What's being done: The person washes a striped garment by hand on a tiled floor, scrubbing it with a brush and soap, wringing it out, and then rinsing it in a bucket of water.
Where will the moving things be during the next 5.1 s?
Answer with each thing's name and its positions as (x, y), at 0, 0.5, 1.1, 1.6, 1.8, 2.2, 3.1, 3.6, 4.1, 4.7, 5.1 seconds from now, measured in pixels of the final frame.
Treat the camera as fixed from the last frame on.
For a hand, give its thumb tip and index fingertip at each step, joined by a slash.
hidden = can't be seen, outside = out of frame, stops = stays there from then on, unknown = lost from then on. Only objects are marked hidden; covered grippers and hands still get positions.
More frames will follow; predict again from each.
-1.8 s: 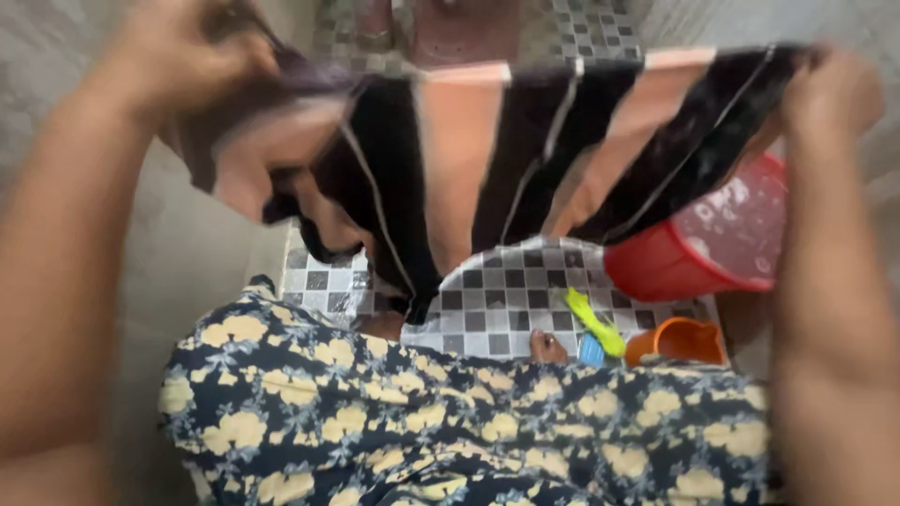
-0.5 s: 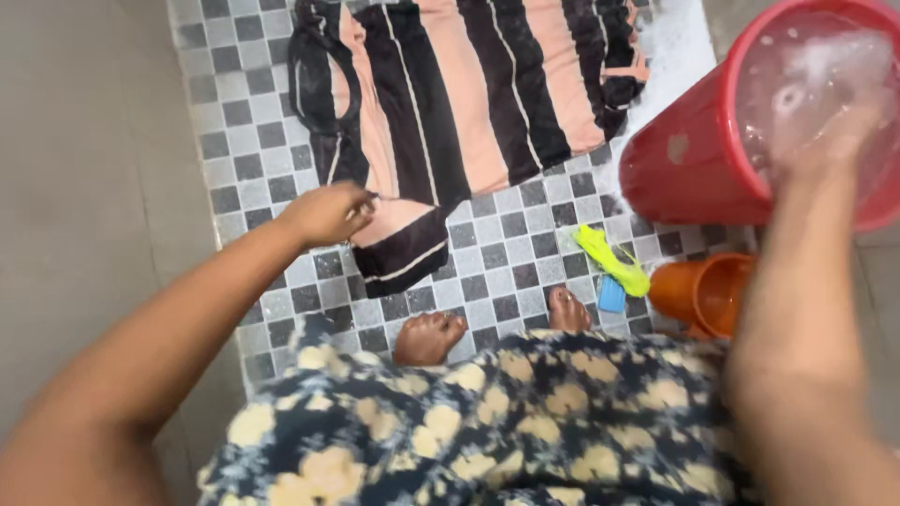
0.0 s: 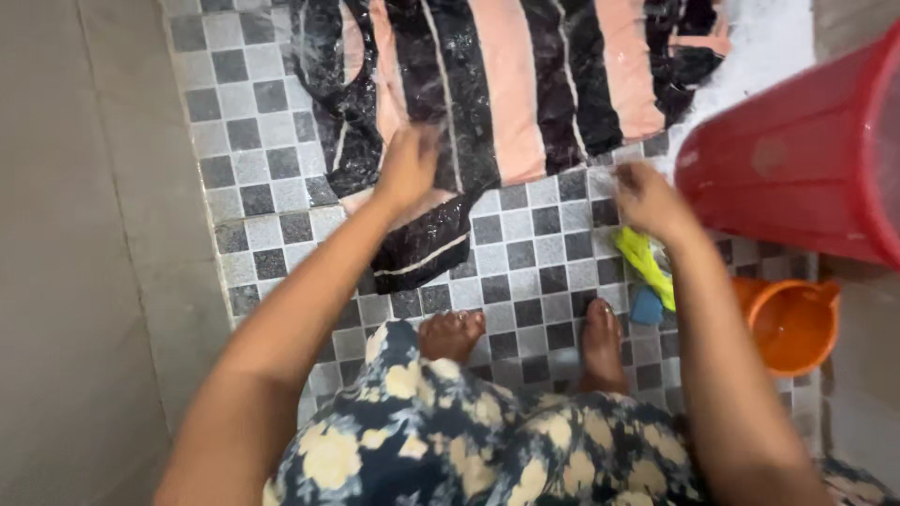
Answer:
black and peach striped garment: (485, 98) (488, 81) (491, 90) (475, 89) (488, 97) (457, 90) (448, 97) (437, 93) (447, 92) (461, 105) (461, 131)
neon yellow-green scrubber: (644, 267) (414, 186) (436, 178) (555, 86) (365, 231) (486, 71) (328, 70) (300, 64) (354, 47) (605, 44) (414, 198)
left hand: (435, 151)/(431, 132) (400, 259)/(352, 181) (392, 277)/(357, 199) (382, 281)/(350, 201) (368, 282)/(333, 200) (368, 286)/(325, 198) (340, 303)/(283, 225) (341, 306)/(286, 231) (345, 313)/(290, 240) (350, 267)/(335, 224) (334, 251)/(325, 241)
right hand: (616, 204)/(629, 165) (425, 216)/(427, 209) (432, 204)/(430, 192) (517, 131)/(527, 127) (400, 224)/(394, 212) (466, 127)/(459, 105) (364, 106)/(357, 98) (332, 94)/(331, 94) (362, 84)/(358, 76) (584, 78)/(581, 71) (434, 205)/(429, 196)

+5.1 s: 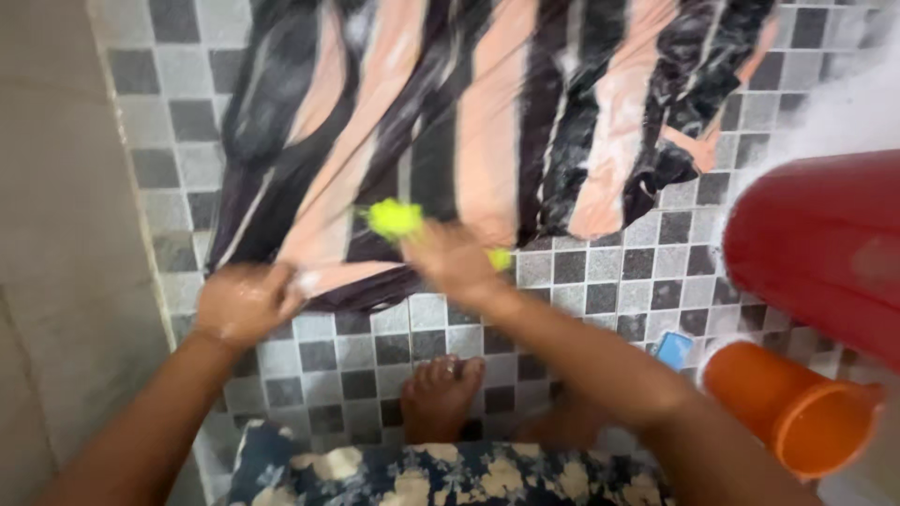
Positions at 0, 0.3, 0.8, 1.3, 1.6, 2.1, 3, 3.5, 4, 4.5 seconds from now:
black and peach striped garment: (478, 141) (474, 134) (465, 137) (446, 141) (453, 144) (477, 133) (469, 149) (467, 140) (474, 146) (471, 125)
neon yellow-green scrubber: (408, 225) (725, 85) (716, 95) (528, 71) (526, 97) (379, 261) (379, 261) (379, 261) (352, 226) (472, 126)
left hand: (301, 287)/(290, 273) (301, 282)/(283, 272) (375, 279)/(334, 184) (362, 290)/(319, 187) (363, 299)/(330, 187) (361, 301)/(328, 182) (354, 313)/(327, 188) (344, 312)/(318, 180) (346, 308)/(320, 186) (356, 303)/(317, 180)
right hand: (433, 236)/(428, 224) (664, 110)/(661, 113) (669, 118)/(673, 118) (537, 125)/(533, 113) (496, 126)/(504, 120) (670, 114)/(671, 114) (686, 193)/(725, 172) (655, 247)/(683, 229) (372, 267)/(368, 239) (474, 174)/(481, 160)

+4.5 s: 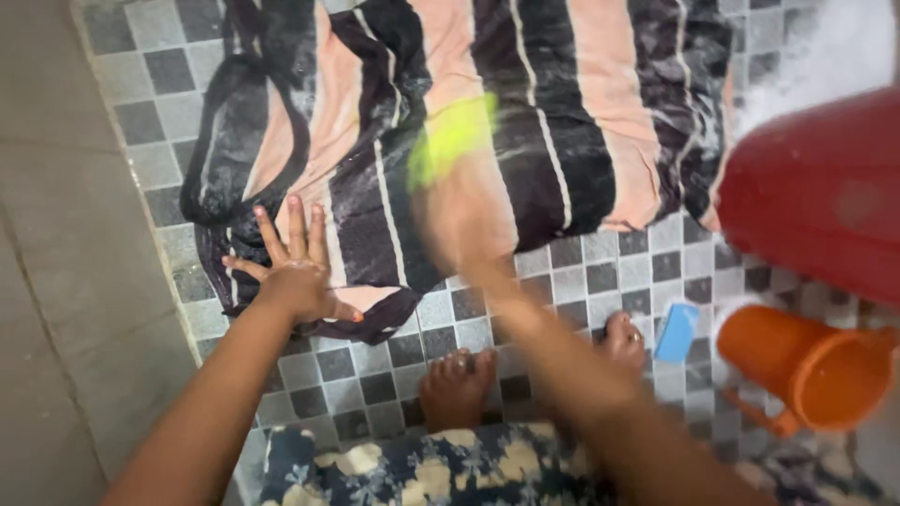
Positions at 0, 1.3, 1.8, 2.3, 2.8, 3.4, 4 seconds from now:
black and peach striped garment: (450, 141) (451, 152) (447, 162) (451, 165) (445, 181) (459, 163) (472, 201)
neon yellow-green scrubber: (453, 141) (361, 138) (594, 60) (726, 3) (515, 19) (583, 43) (591, 95)
left hand: (361, 321)/(313, 211) (366, 329)/(317, 229) (365, 335)/(314, 233) (372, 334)/(314, 235) (357, 345)/(309, 252) (376, 321)/(364, 320) (267, 157)/(260, 162)
right hand: (460, 186)/(466, 171) (388, 192)/(388, 183) (515, 116)/(519, 113) (682, 13)/(688, 13) (518, 62)/(520, 41) (561, 89)/(566, 72) (566, 138)/(571, 125)

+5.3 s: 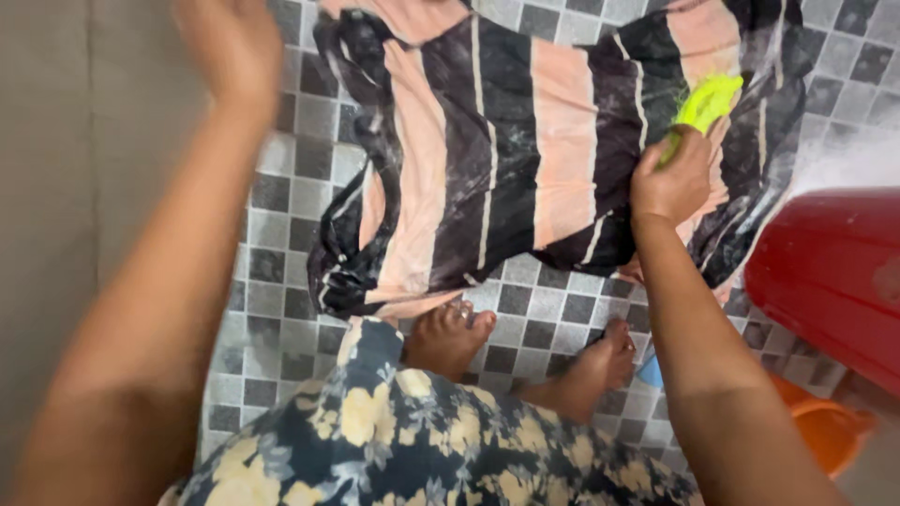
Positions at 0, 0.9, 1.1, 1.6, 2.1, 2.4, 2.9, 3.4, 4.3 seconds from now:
black and peach striped garment: (541, 155) (555, 174) (537, 179) (542, 187) (531, 192) (512, 204) (508, 180) (507, 183) (525, 175)
neon yellow-green scrubber: (703, 108) (426, 110) (452, 116) (367, 134) outside outside (401, 198) (587, 101) (816, 18)
left hand: (263, 32)/(244, 13) (373, 202)/(357, 184) (342, 217)/(323, 208) (346, 202)/(331, 200) (390, 194)/(379, 161) (357, 190)/(342, 182) (360, 201)/(345, 192) (432, 260)/(410, 195) (424, 241)/(416, 191)
right hand: (659, 146)/(676, 130) (468, 153)/(485, 141) (474, 168)/(482, 171) (406, 166)/(405, 157) (547, 86)/(557, 74) (584, 88)/(589, 75) (437, 225)/(431, 211) (528, 169)/(535, 167) (637, 117)/(645, 114)

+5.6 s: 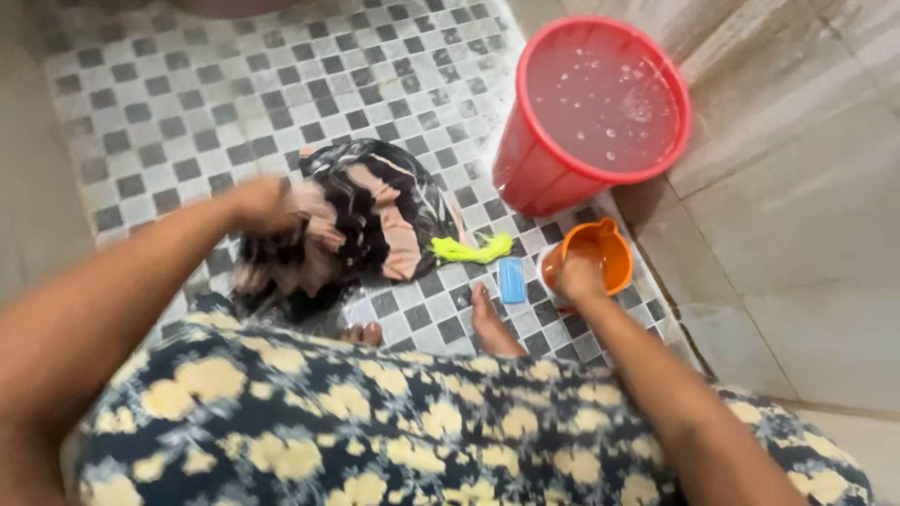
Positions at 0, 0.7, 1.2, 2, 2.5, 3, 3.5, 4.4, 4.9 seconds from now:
black and peach striped garment: (345, 225) (393, 234) (403, 230) (367, 178) (351, 159) (353, 175) (328, 154) (343, 176) (343, 146)
neon yellow-green scrubber: (472, 250) (472, 250) (472, 250) (462, 249) (385, 211) stops
orange plastic jug: (593, 259) (514, 241) (580, 100) (597, 96) stops
left hand: (299, 221)/(297, 208) (407, 283)/(397, 262) (412, 166)/(393, 140) (387, 247)/(389, 224) (330, 90)/(306, 89) (292, 151)/(293, 167) (310, 141)/(314, 151) (332, 157)/(318, 156) (322, 123)/(318, 129)
right hand: (562, 266)/(571, 255) (501, 288)/(504, 287) (528, 151)/(537, 150) (479, 218)/(481, 218) (339, 93)/(341, 87) (387, 141)/(386, 141) (326, 135)/(327, 138) (354, 159)/(358, 164) (332, 132)/(327, 137)

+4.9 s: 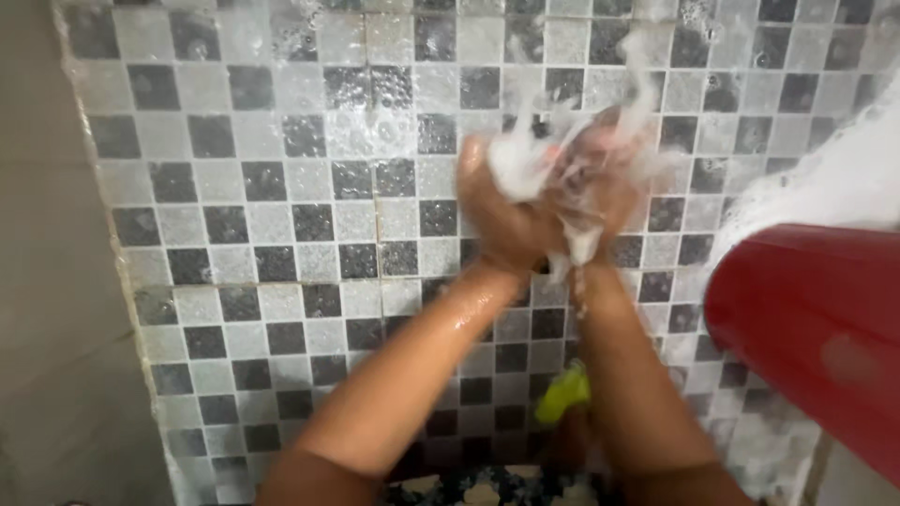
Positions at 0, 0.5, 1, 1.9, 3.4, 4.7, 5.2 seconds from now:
black and peach striped garment: (562, 190) (539, 210) (509, 326) (505, 278) (499, 301) outside outside
left hand: (557, 150)/(533, 121) (560, 122)/(526, 141) (527, 404)/(518, 364) (500, 298)/(477, 261) (500, 244)/(480, 242) unknown
right hand: (555, 139)/(535, 123) (598, 152)/(600, 118) (510, 404)/(523, 356) (534, 304)/(545, 273) (495, 241)/(499, 241) outside outside

